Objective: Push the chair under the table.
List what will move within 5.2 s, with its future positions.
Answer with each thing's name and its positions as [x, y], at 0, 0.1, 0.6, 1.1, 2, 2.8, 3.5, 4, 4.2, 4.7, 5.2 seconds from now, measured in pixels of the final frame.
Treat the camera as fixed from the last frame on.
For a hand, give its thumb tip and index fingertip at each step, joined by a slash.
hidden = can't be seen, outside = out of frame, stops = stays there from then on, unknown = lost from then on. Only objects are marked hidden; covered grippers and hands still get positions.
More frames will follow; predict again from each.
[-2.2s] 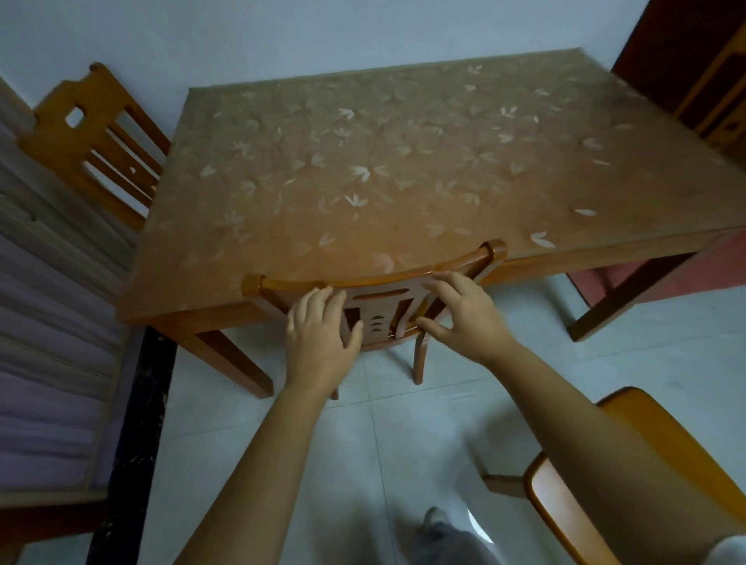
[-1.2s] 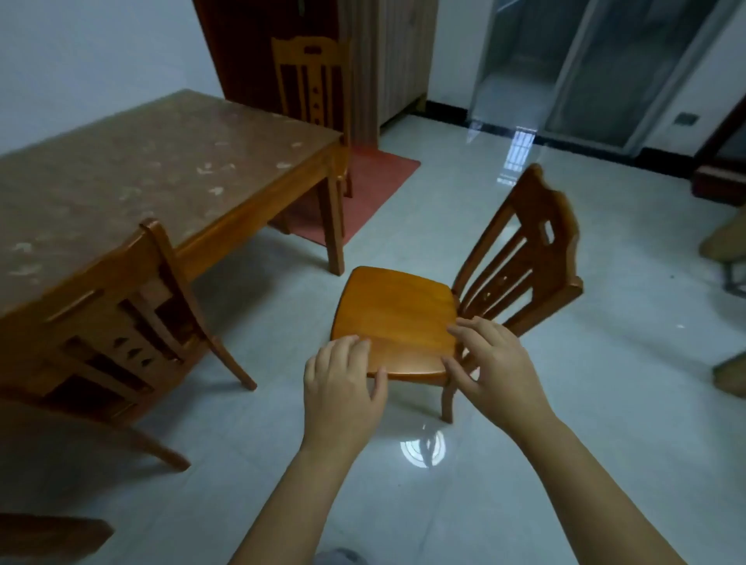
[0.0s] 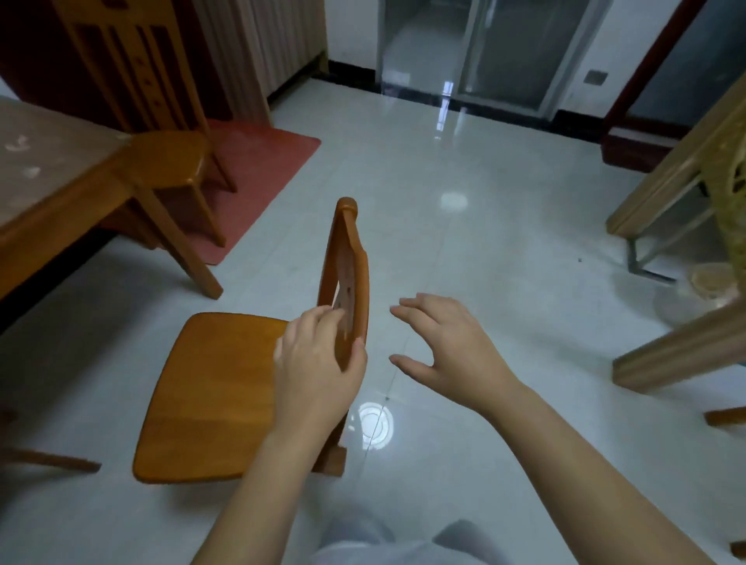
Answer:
wooden slat-back chair: [262, 379] [262, 379] [284, 364] [281, 374] [225, 368] [146, 356] [93, 343] [70, 335] [61, 332] [51, 329] [51, 327]
left hand: [360, 336]/[344, 310] [355, 326]/[336, 304] [353, 317]/[323, 323] [362, 332]/[343, 345] [251, 330]/[235, 340] [69, 340]/[60, 342] outside outside outside outside outside
right hand: [393, 356]/[398, 314] [377, 332]/[376, 294] [374, 289]/[346, 270] [368, 301]/[343, 299] [267, 297]/[260, 295] [88, 305]/[104, 296] outside outside outside outside outside

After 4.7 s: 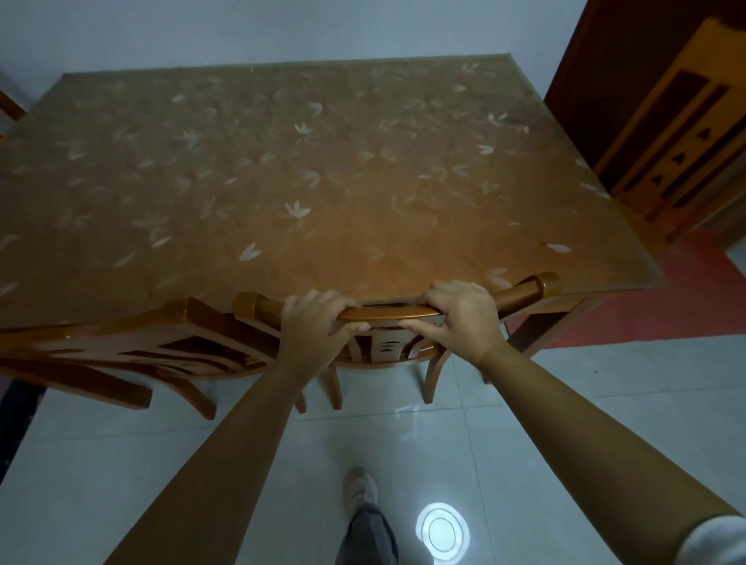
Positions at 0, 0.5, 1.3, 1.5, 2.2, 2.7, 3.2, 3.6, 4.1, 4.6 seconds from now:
left hand: [368, 316]/[356, 312] [364, 317]/[359, 309] [338, 391]/[320, 366] [339, 505]/[321, 469] outside outside outside outside outside outside
right hand: [402, 312]/[418, 309] [399, 315]/[416, 310] [427, 358]/[431, 327] [444, 437]/[450, 402] outside outside outside outside outside outside

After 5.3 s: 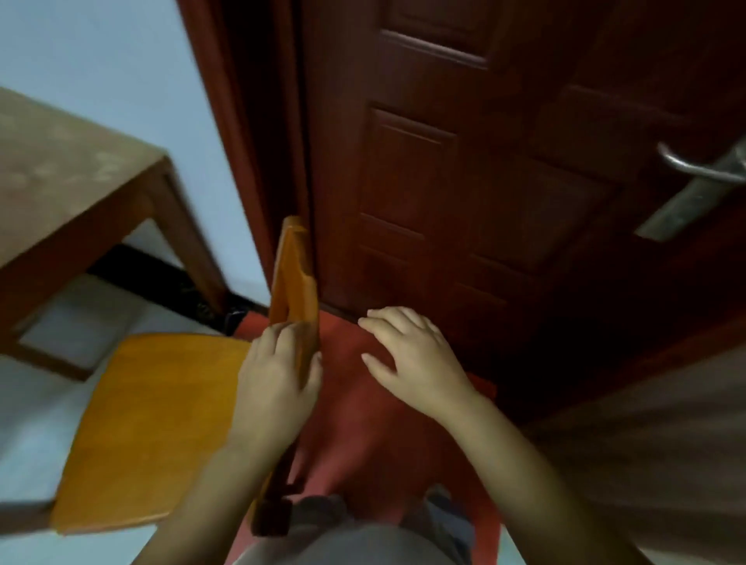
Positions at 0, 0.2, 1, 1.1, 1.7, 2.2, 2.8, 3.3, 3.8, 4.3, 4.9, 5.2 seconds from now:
wooden slat-back chair: [221, 396] [221, 396] [236, 402] [236, 404] [233, 409] [247, 447] [251, 451] [243, 442] [241, 429] [228, 372] [214, 361] [220, 367]
left hand: [318, 350]/[303, 326] [318, 357]/[289, 343] [313, 381]/[289, 398] [309, 379]/[290, 401] [301, 387]/[290, 414] [313, 517]/[284, 535] [332, 498]/[295, 497] [334, 487]/[313, 484] [331, 476]/[320, 470] [268, 421]/[265, 406] [237, 374]/[230, 366] [240, 382]/[234, 366]
right hand: [366, 356]/[361, 321] [365, 342]/[350, 312] [313, 348]/[291, 330] [313, 342]/[303, 323] [321, 343]/[309, 322] [329, 466]/[334, 414] [348, 460]/[316, 466] [351, 463]/[316, 466] [345, 444]/[320, 450] [295, 387]/[269, 394] [253, 356]/[236, 357] [259, 361]/[236, 360]

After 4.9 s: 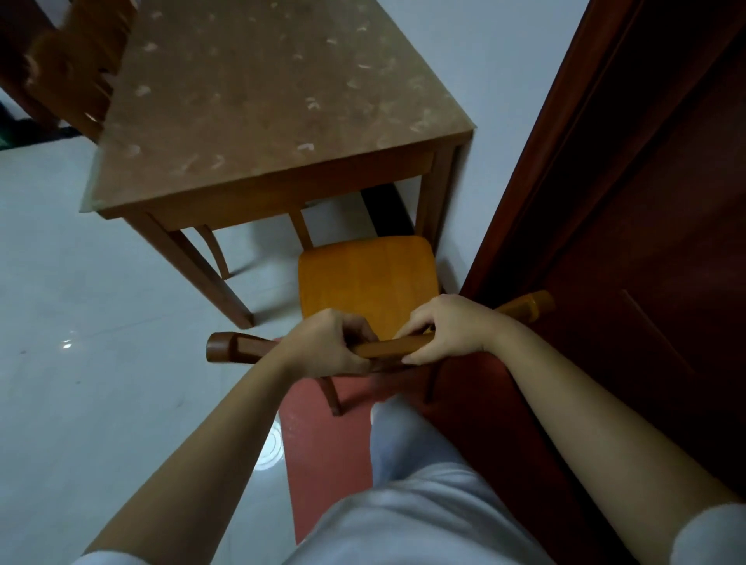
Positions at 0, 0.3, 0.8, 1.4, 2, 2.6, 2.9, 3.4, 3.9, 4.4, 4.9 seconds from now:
wooden slat-back chair: [379, 317] [384, 314] [384, 315] [373, 317] [370, 297] [362, 215] [363, 191] [374, 180] stops
left hand: [380, 360]/[381, 347] [377, 367]/[383, 351] [377, 368]/[382, 349] [378, 374]/[382, 356] [371, 337]/[379, 325] [363, 239]/[364, 232] [365, 202]/[365, 198] [384, 174]/[384, 171] [385, 175]/[382, 172] [363, 178]/[357, 170] [361, 176]/[356, 169]
right hand: [402, 357]/[390, 343] [403, 366]/[389, 345] [403, 365]/[390, 345] [404, 366]/[392, 347] [395, 333]/[385, 324] [379, 235]/[372, 232] [379, 200]/[375, 200] [393, 173]/[391, 172] [395, 173]/[393, 171] [406, 170]/[403, 162] [402, 169]/[401, 160]

